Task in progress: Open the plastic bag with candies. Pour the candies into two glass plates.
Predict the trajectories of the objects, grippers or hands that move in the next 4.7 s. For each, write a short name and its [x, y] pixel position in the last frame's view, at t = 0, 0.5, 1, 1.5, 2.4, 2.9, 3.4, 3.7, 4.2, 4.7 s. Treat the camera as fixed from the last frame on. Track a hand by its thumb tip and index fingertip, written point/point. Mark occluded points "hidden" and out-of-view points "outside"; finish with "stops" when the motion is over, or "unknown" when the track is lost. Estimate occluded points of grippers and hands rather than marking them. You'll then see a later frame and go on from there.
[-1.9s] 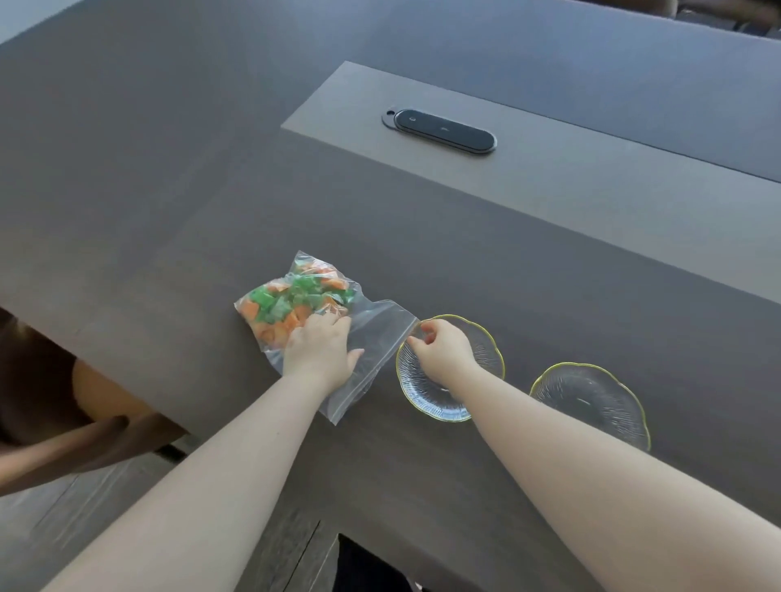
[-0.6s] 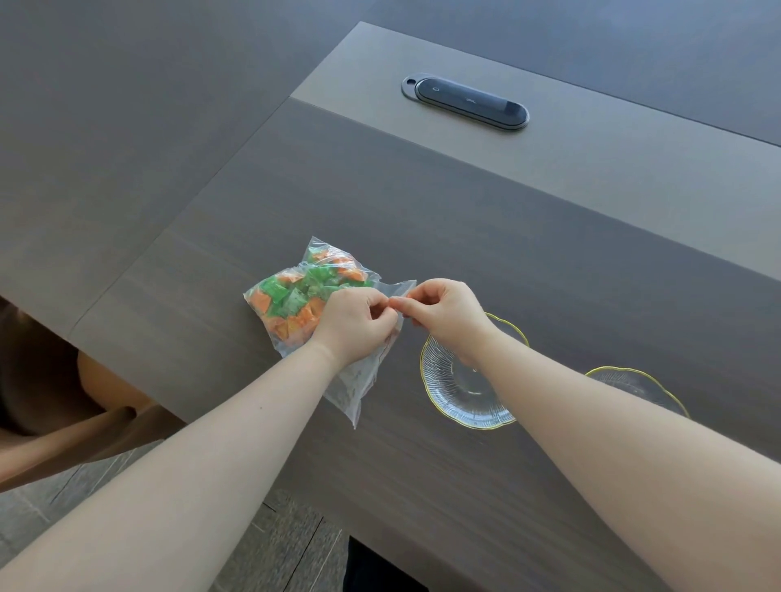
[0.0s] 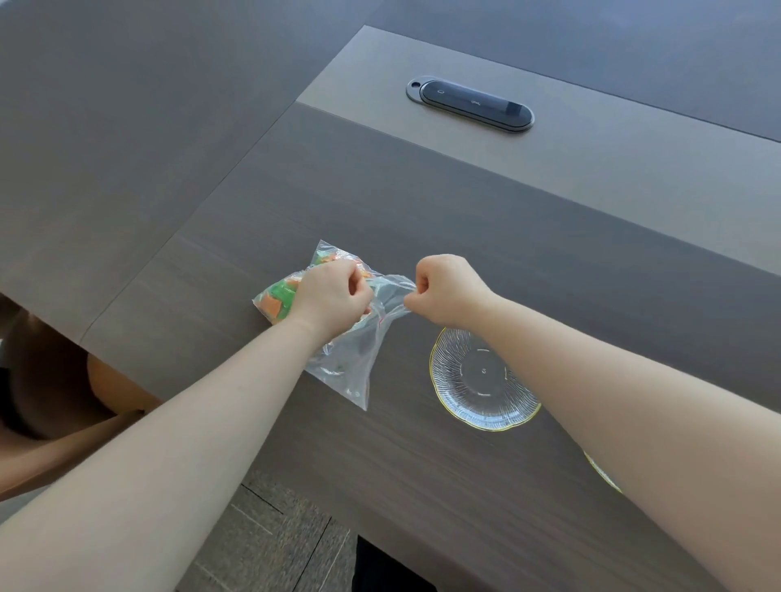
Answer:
clear plastic zip bag: [337, 320] [363, 289] [415, 227] [524, 204] [569, 357] [578, 342] [574, 329] [581, 317] [614, 308] [640, 335]
left hand: [357, 279]/[356, 294] [317, 218]/[311, 222] [373, 116]/[394, 131] [462, 67]/[487, 84] [466, 348]/[476, 350] [461, 331]/[478, 287] [501, 341]/[508, 337] [493, 323]/[500, 324] [512, 309]/[524, 310] [546, 284]/[565, 292]
right hand: [415, 294]/[427, 295] [460, 286]/[455, 292] [487, 215]/[458, 214] [529, 246]/[483, 248] [623, 289]/[623, 272] [591, 274]/[613, 245] [590, 260]/[612, 225] [607, 243]/[636, 208] [663, 241]/[685, 213] [698, 291]/[703, 279]

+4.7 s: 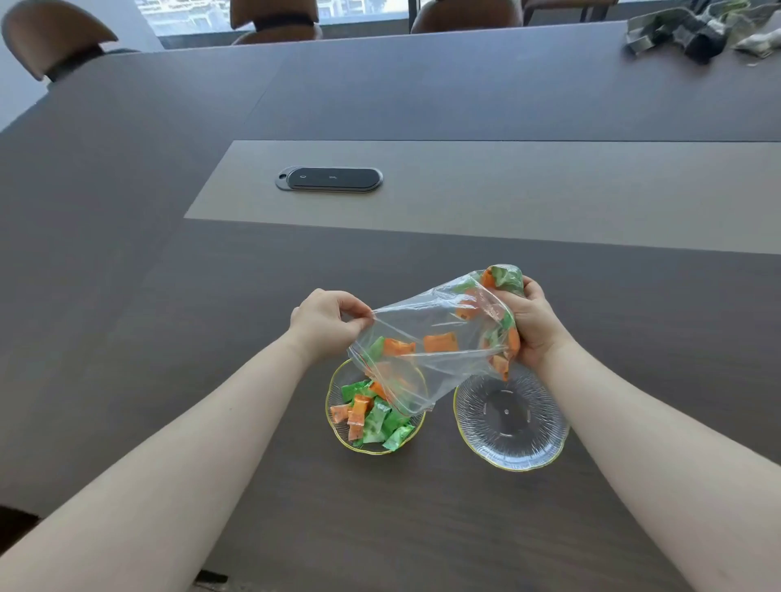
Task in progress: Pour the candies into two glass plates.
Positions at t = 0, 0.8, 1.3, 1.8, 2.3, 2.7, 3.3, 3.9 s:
clear plastic zip bag: [442, 336] [558, 371] [543, 373] [543, 382] [536, 385] [539, 382] [552, 372] [539, 342]
left hand: [371, 317]/[376, 321] [489, 373]/[494, 373] [519, 294]/[508, 287] [521, 328]/[518, 324] [519, 340]/[512, 337] [524, 338]/[508, 334] [524, 333]/[505, 329] [477, 282]/[466, 286]
right hand: [479, 287]/[497, 273] [576, 314]/[594, 282] [522, 340]/[508, 291] [545, 372]/[532, 331] [588, 360]/[594, 356] [590, 350]/[589, 343] [580, 335]/[592, 332] [551, 292]/[552, 282]

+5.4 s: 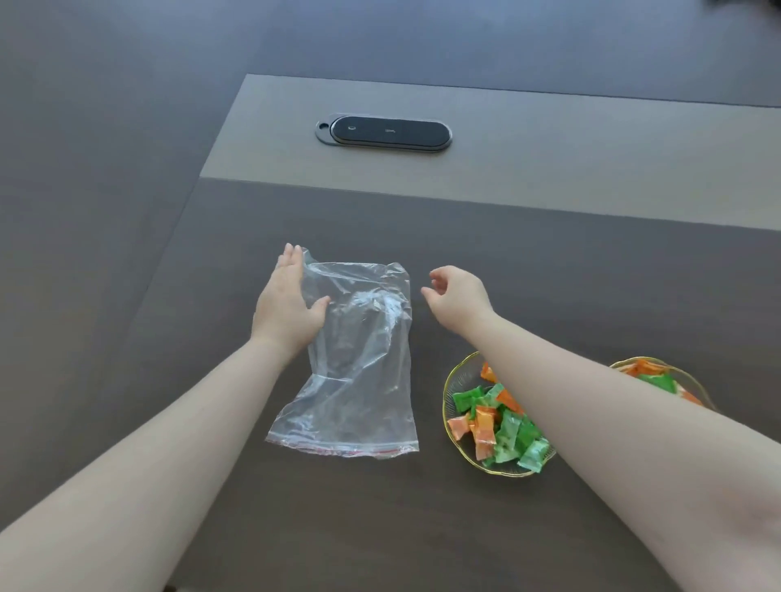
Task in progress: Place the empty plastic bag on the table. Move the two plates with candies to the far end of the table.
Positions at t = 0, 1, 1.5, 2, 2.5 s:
gold-rimmed glass plate: [503, 413] [497, 412] [541, 303] [616, 161] [622, 137]
gold-rimmed glass plate: [661, 388] [644, 420] [663, 317] [765, 181] [763, 155]
left hand: [325, 294]/[296, 246] [449, 392]/[442, 367] [488, 324]/[498, 310] [567, 193]/[573, 186] [583, 161]/[574, 158]
right hand: [425, 288]/[431, 275] [713, 407]/[682, 384] [732, 343]/[709, 325] outside outside

